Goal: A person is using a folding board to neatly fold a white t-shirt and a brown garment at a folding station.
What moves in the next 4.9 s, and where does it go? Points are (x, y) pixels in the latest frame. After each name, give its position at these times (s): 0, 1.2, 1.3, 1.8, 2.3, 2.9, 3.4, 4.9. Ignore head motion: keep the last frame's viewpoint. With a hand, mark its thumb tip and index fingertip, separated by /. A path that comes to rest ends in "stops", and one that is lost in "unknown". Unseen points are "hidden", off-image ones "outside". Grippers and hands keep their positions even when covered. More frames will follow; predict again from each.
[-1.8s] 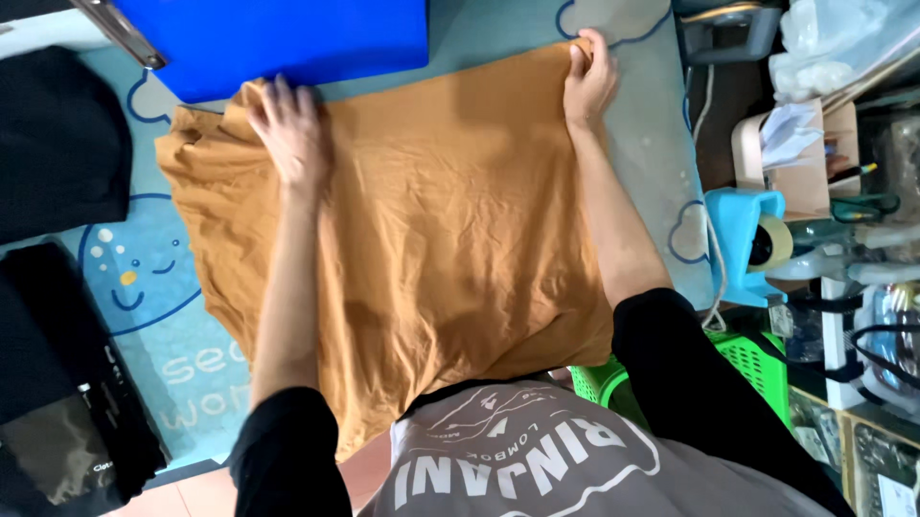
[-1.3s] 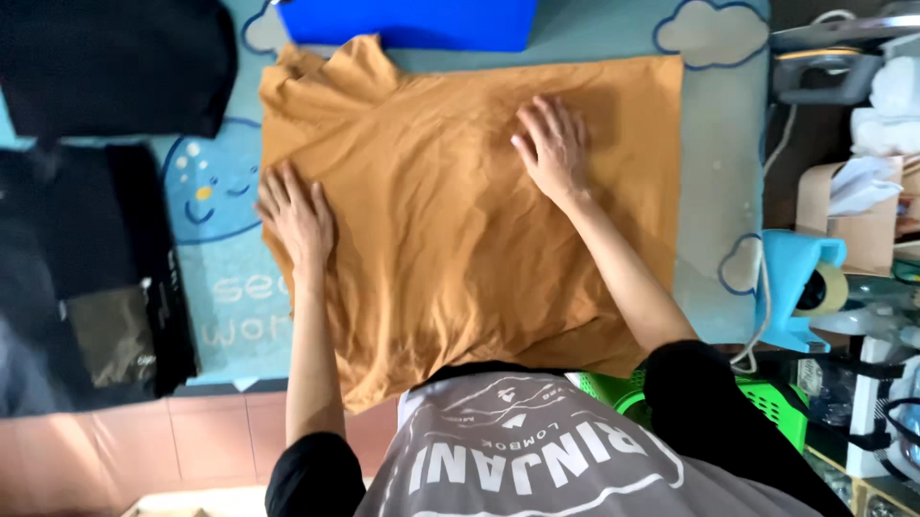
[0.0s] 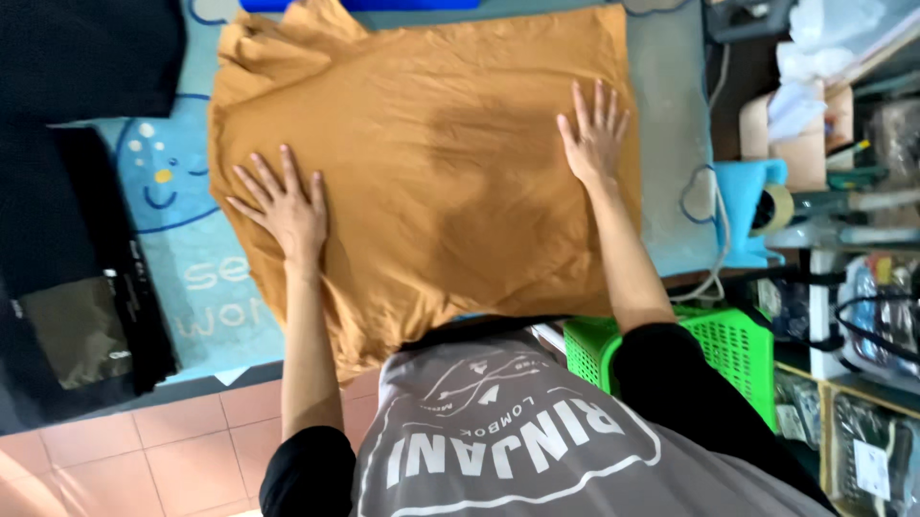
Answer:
brown t-shirt: (428, 175) (437, 180) (436, 184) (445, 192) (449, 187) (444, 189) (444, 189) (449, 180)
left hand: (316, 179)/(285, 151) (284, 319)/(287, 333) (277, 326)/(283, 335) (284, 333)/(283, 346) (321, 321)/(299, 319) (340, 262)/(293, 245) (419, 222)/(385, 196) (426, 131)/(398, 97)
right hand: (559, 118)/(573, 85) (609, 261)/(629, 266) (610, 265)/(625, 268) (636, 254)/(656, 269) (635, 261)/(660, 236) (606, 184)/(625, 153) (587, 131)/(603, 99) outside/(635, 5)

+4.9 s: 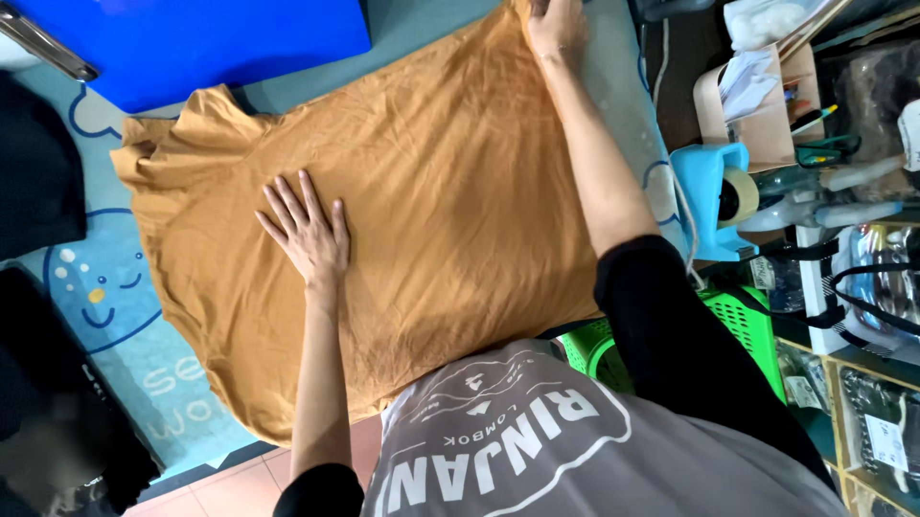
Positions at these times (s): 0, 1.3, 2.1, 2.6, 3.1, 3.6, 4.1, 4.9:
brown t-shirt: (385, 230) (370, 232) (370, 232) (375, 228) (377, 261) (388, 240) (397, 228) (397, 228)
left hand: (337, 201)/(298, 174) (317, 153)/(273, 126) (508, 307)/(496, 268) (396, 315)/(354, 298) (272, 364)/(221, 371) (208, 294)/(166, 301) (212, 253)/(189, 231) (265, 199)/(210, 177)
right hand: outside/(545, 5) (468, 73)/(468, 39) (608, 245)/(630, 226) (604, 289)/(627, 260) (382, 328)/(355, 297) (231, 300)/(198, 265) (258, 232)/(237, 195) (364, 14)/outside

